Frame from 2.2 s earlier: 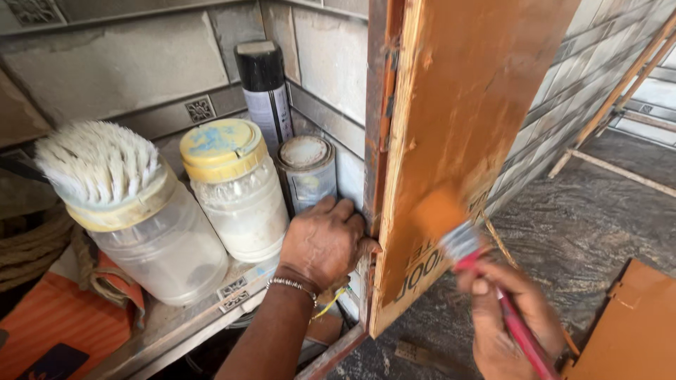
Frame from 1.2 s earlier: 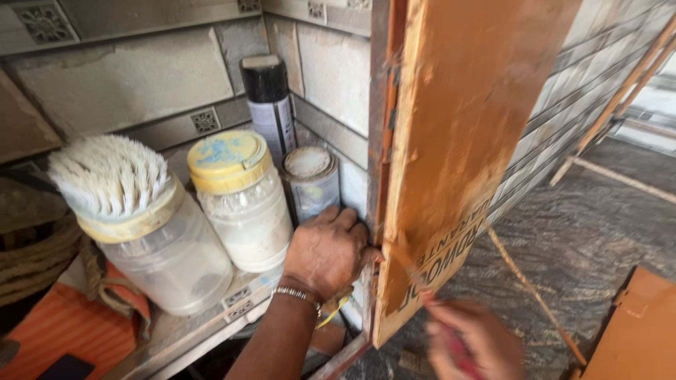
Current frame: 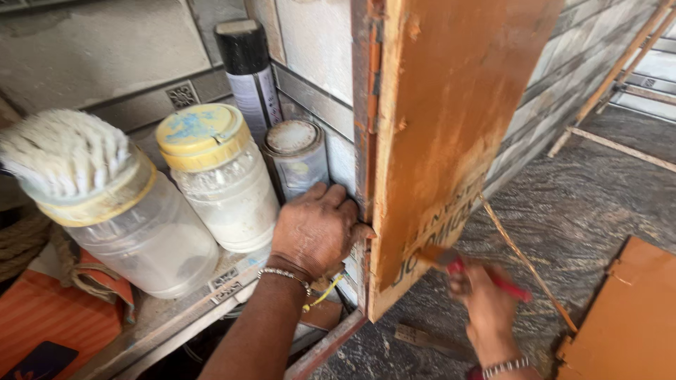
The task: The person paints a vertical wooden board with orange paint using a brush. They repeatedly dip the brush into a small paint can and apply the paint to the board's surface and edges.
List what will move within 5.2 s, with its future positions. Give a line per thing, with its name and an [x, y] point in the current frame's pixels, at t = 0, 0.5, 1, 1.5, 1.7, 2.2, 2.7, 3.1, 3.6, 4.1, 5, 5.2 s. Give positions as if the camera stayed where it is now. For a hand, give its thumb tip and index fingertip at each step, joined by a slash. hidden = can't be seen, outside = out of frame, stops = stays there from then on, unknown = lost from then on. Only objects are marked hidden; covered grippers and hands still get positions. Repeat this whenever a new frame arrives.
red-handled paintbrush: [462, 268] [454, 255] [512, 179] [473, 214] [511, 186] [490, 193] [465, 257] [497, 176] [537, 131] [526, 261] outside outside
left hand: [372, 235]/[349, 220] [373, 234]/[349, 221] [372, 232]/[349, 218] [369, 229]/[346, 218] [372, 230]/[343, 221] [370, 230]/[343, 220] [371, 230]/[344, 218] [370, 230]/[346, 216] [368, 230]/[348, 212] [365, 229]/[330, 223] [373, 230]/[349, 210] [376, 229]/[349, 209]
right hand: [465, 265]/[456, 266] [463, 248]/[454, 251] [516, 189]/[512, 192] [481, 216]/[474, 222] [513, 196]/[510, 196] [495, 196]/[489, 199] [465, 247]/[453, 249] [508, 183]/[500, 189] [542, 135]/[533, 145] [538, 258]/[530, 256] [529, 379]/[534, 379] outside/[532, 379]

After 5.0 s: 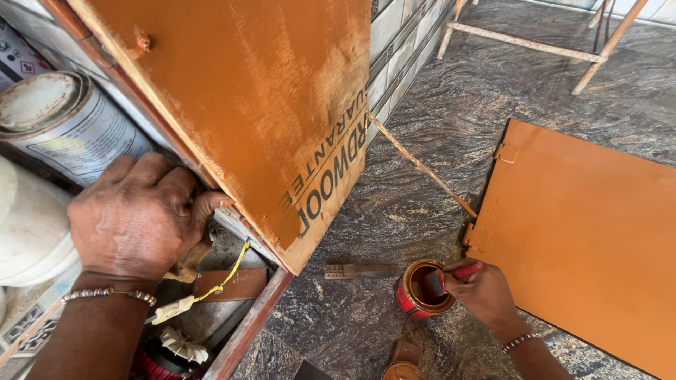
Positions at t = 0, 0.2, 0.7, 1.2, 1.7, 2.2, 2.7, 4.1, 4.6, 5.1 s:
red-handled paintbrush: [449, 278] [443, 278] [464, 276] [495, 279] [482, 257] [408, 160] [406, 142] [390, 121] [414, 23] [380, 85]
right hand: [441, 277]/[445, 273] [438, 278]/[444, 275] [469, 269]/[468, 269] [500, 271]/[499, 268] [497, 246]/[492, 243] [420, 156]/[417, 158] [422, 143]/[415, 144] [406, 112]/[397, 117] [425, 28]/[421, 26] [388, 84]/[385, 85]

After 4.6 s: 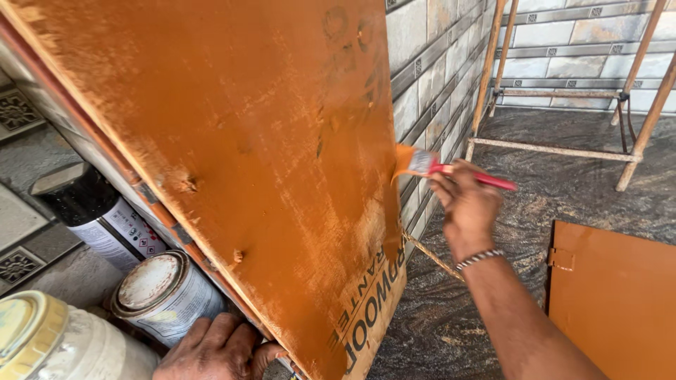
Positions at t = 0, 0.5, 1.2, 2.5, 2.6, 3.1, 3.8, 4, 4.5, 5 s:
red-handled paintbrush: [440, 169] [417, 218] [417, 230] [423, 260] [411, 224] [429, 263] [391, 263] [400, 262] [420, 217] [397, 282]
left hand: [282, 344]/[261, 316] [278, 346]/[258, 322] [279, 347]/[257, 331] [279, 350]/[258, 339] [281, 350]/[262, 336] [283, 346]/[255, 341] [284, 345]/[254, 338] [283, 343]/[252, 341] [284, 344]/[251, 343] [285, 348]/[248, 348]
right hand: [451, 172]/[447, 170] [424, 217]/[422, 218] [428, 233]/[423, 234] [428, 255]/[420, 259] [426, 223]/[420, 230] [422, 243]/[422, 250] [406, 274]/[405, 263] [427, 264]/[424, 253] [427, 222]/[426, 225] [414, 282]/[407, 290]

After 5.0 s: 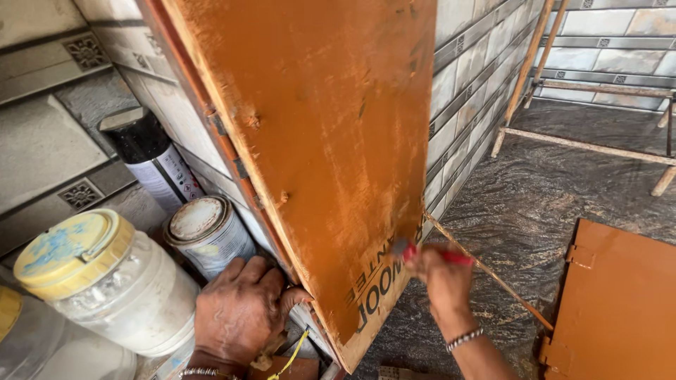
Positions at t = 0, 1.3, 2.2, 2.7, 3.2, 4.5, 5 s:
red-handled paintbrush: [414, 253] [438, 196] [461, 155] [424, 205] [432, 275] [402, 313] [406, 225]
left hand: [308, 293]/[275, 290] [306, 291]/[283, 277] [307, 291]/[283, 278] [308, 295]/[284, 283] [307, 290]/[281, 286] stops
right hand: [430, 256]/[423, 261] [443, 190]/[439, 190] [470, 166]/[462, 168] [438, 206]/[431, 212] [433, 265]/[428, 267] [410, 304]/[403, 303] [425, 228]/[418, 234]

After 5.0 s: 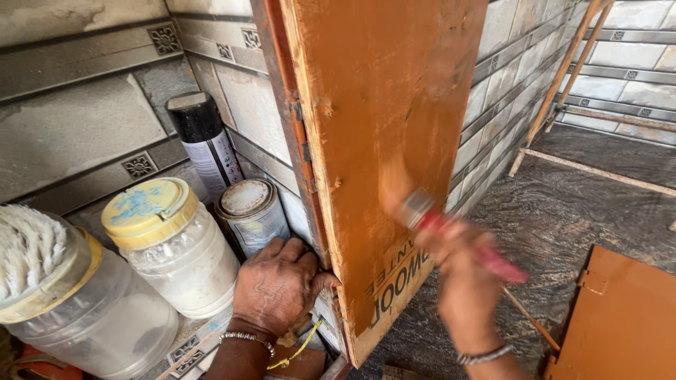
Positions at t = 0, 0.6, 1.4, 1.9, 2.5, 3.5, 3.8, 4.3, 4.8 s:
red-handled paintbrush: [435, 224] outside outside outside outside [507, 354] [484, 327] [429, 310] [419, 286]
right hand: [454, 228]/[445, 234] outside outside outside outside [541, 347]/[539, 349] [508, 314]/[501, 309] [434, 305]/[431, 306] [436, 286]/[427, 293]

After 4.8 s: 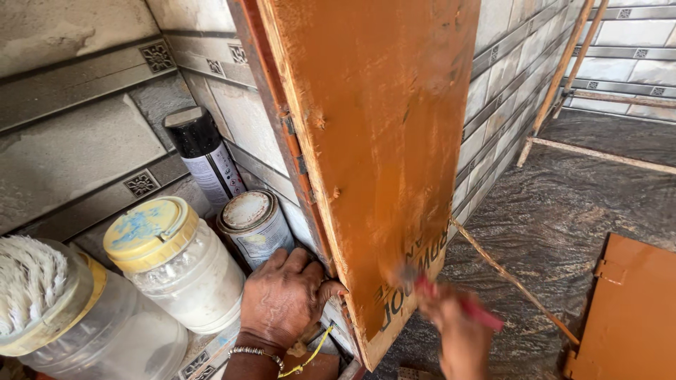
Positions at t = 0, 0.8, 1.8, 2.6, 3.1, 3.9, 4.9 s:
red-handled paintbrush: [429, 288] [416, 335] [461, 127] [474, 92] [452, 240] [457, 201] [409, 290]
right hand: [446, 288]/[438, 295] [416, 327]/[414, 317] [502, 131]/[487, 141] [503, 141]/[494, 117] [461, 239]/[455, 245] [479, 204]/[468, 201] [432, 286]/[429, 289]

